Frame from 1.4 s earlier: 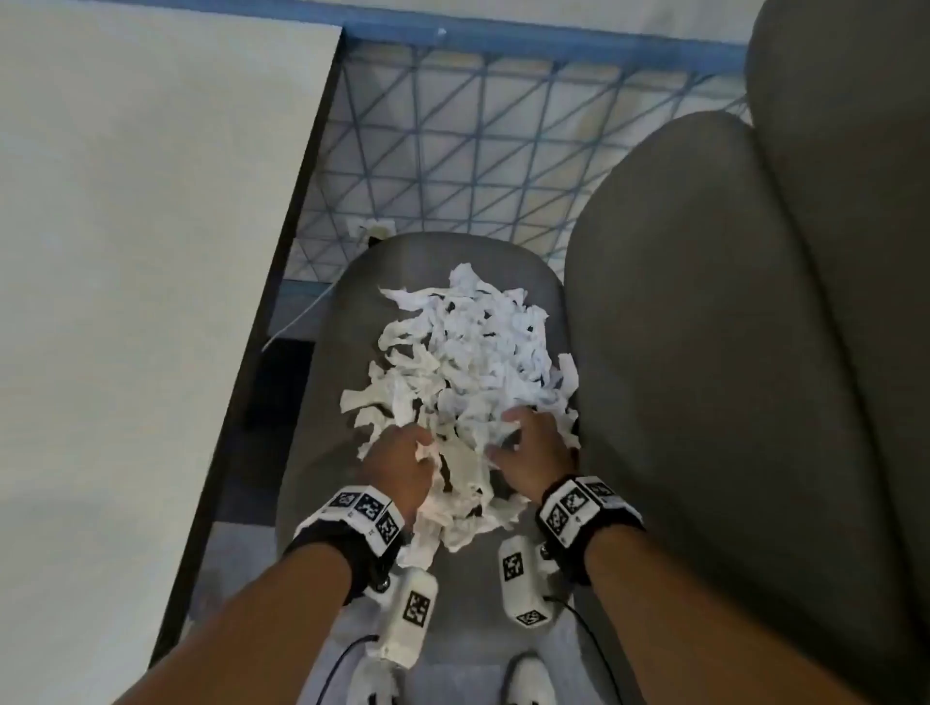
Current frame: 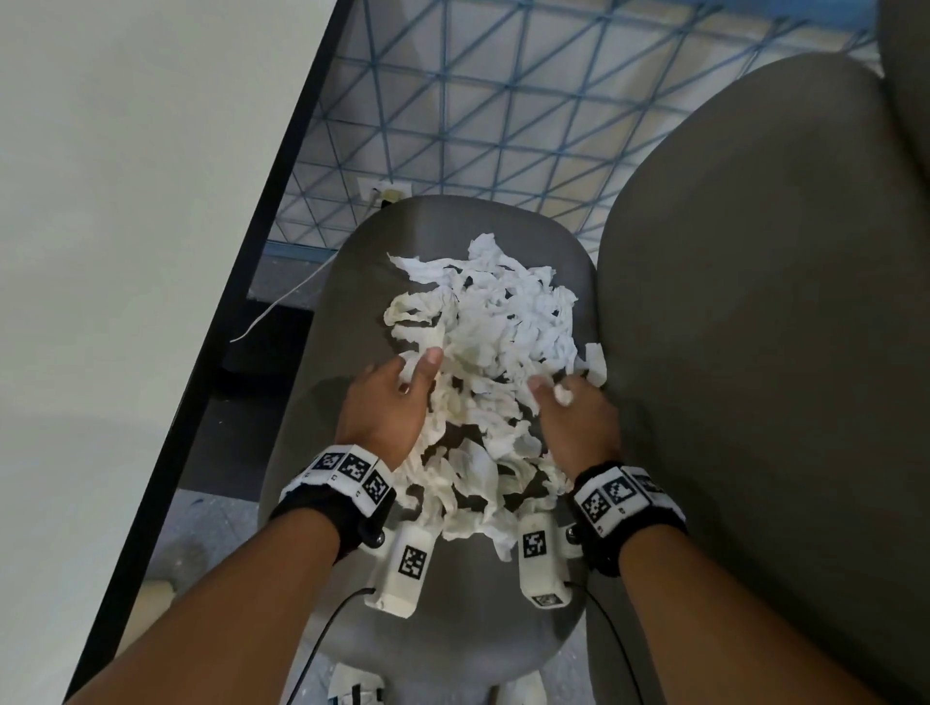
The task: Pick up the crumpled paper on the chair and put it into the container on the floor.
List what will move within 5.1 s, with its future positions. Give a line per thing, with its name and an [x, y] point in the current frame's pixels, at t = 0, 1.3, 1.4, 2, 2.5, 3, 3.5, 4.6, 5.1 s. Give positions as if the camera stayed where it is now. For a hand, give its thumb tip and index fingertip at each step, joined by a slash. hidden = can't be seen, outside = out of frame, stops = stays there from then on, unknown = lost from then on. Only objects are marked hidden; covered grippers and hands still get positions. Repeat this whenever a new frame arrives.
bunch of crumpled white paper: [477, 407] [488, 384] [495, 388] [489, 387] [491, 394] outside outside [72, 673] [76, 674]
left hand: [436, 355]/[417, 367] [458, 344]/[442, 354] [460, 374]/[437, 377] [395, 295]/[428, 354] [410, 316]/[416, 387] unknown
right hand: [534, 374]/[547, 386] [564, 337]/[574, 351] [545, 366]/[558, 354] [571, 335]/[543, 353] [557, 278]/[570, 350] unknown

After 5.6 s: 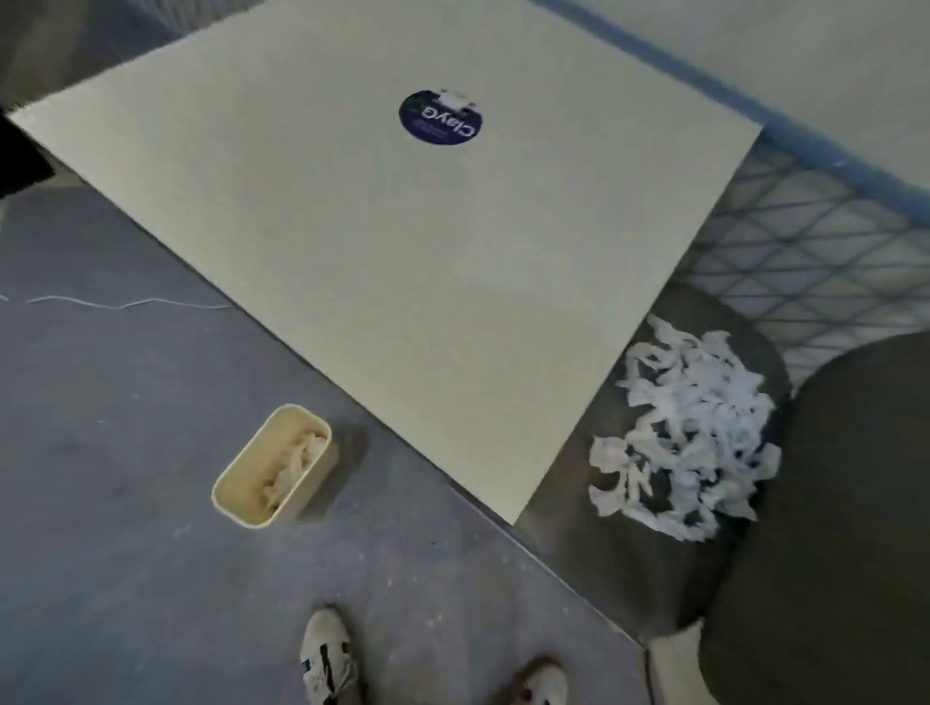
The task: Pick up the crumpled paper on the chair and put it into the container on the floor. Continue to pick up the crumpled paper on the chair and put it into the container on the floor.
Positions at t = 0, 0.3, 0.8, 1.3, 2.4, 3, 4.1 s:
bunch of crumpled white paper: [632, 487] [632, 487] [632, 487] hidden [670, 472] [673, 471] [745, 442]

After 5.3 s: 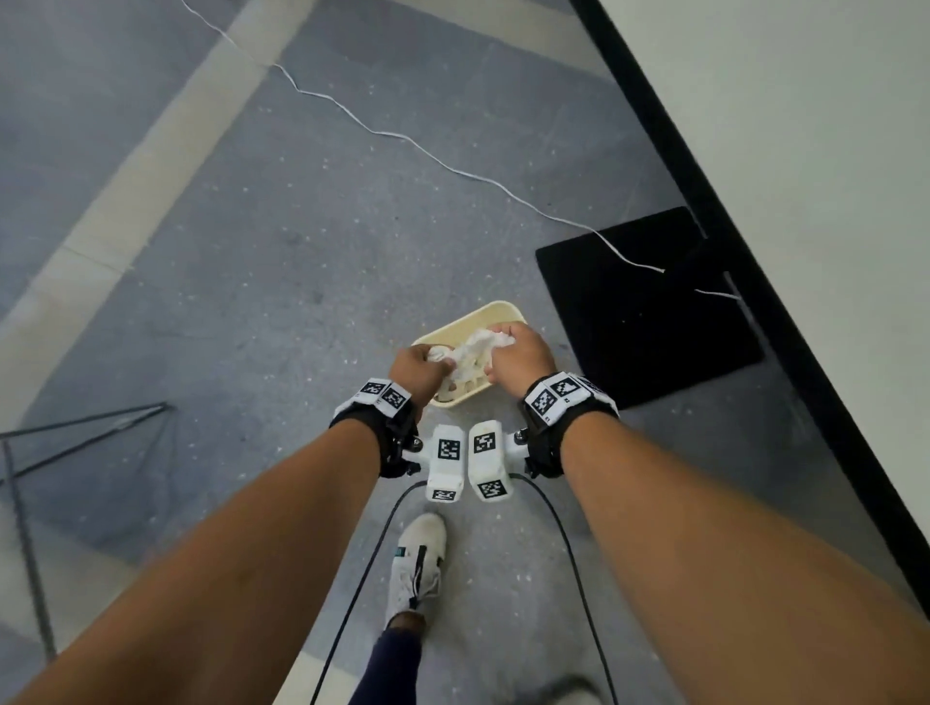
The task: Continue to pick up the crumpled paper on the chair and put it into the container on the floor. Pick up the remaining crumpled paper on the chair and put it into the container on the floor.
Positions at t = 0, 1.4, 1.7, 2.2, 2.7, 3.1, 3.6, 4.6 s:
bunch of crumpled white paper: [471, 353] [532, 349] hidden hidden hidden hidden hidden hidden

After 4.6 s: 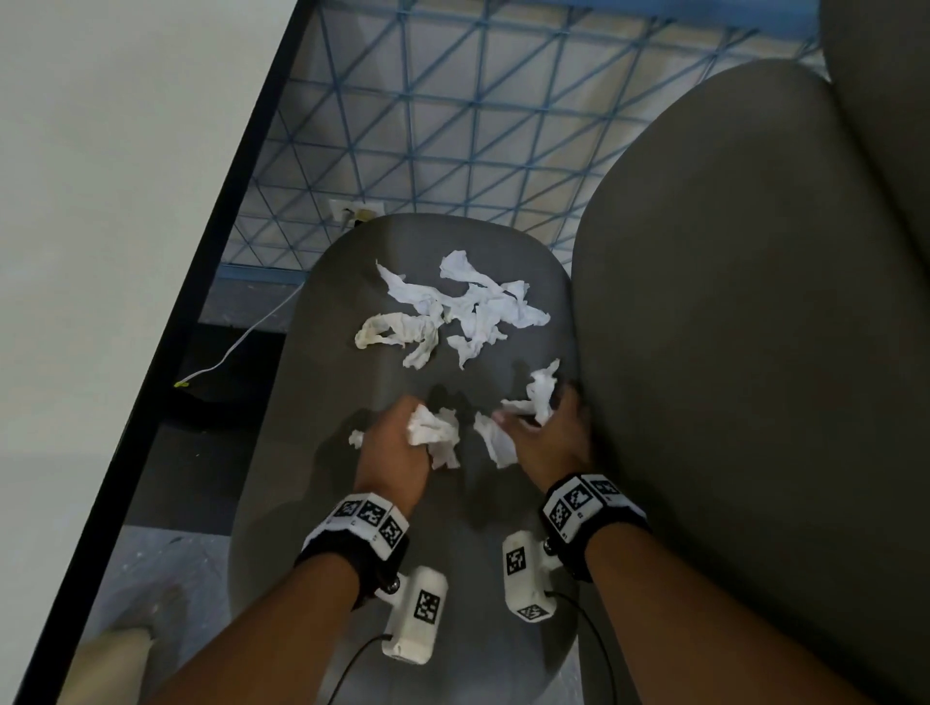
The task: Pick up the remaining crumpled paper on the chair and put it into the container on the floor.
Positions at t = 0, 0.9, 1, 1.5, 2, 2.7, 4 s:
bunch of crumpled white paper: [472, 429] [454, 423] [457, 425] [479, 398] [475, 408] [372, 459] outside
left hand: [413, 437]/[427, 429] [393, 428]/[405, 402] [400, 423]/[407, 415] [432, 366]/[429, 382] [403, 351]/[429, 400] [271, 423]/[323, 444] outside
right hand: [493, 409]/[556, 387] [474, 417]/[516, 386] [474, 431]/[511, 391] [531, 424]/[533, 390] [503, 399]/[511, 393] [411, 378]/[395, 411] outside

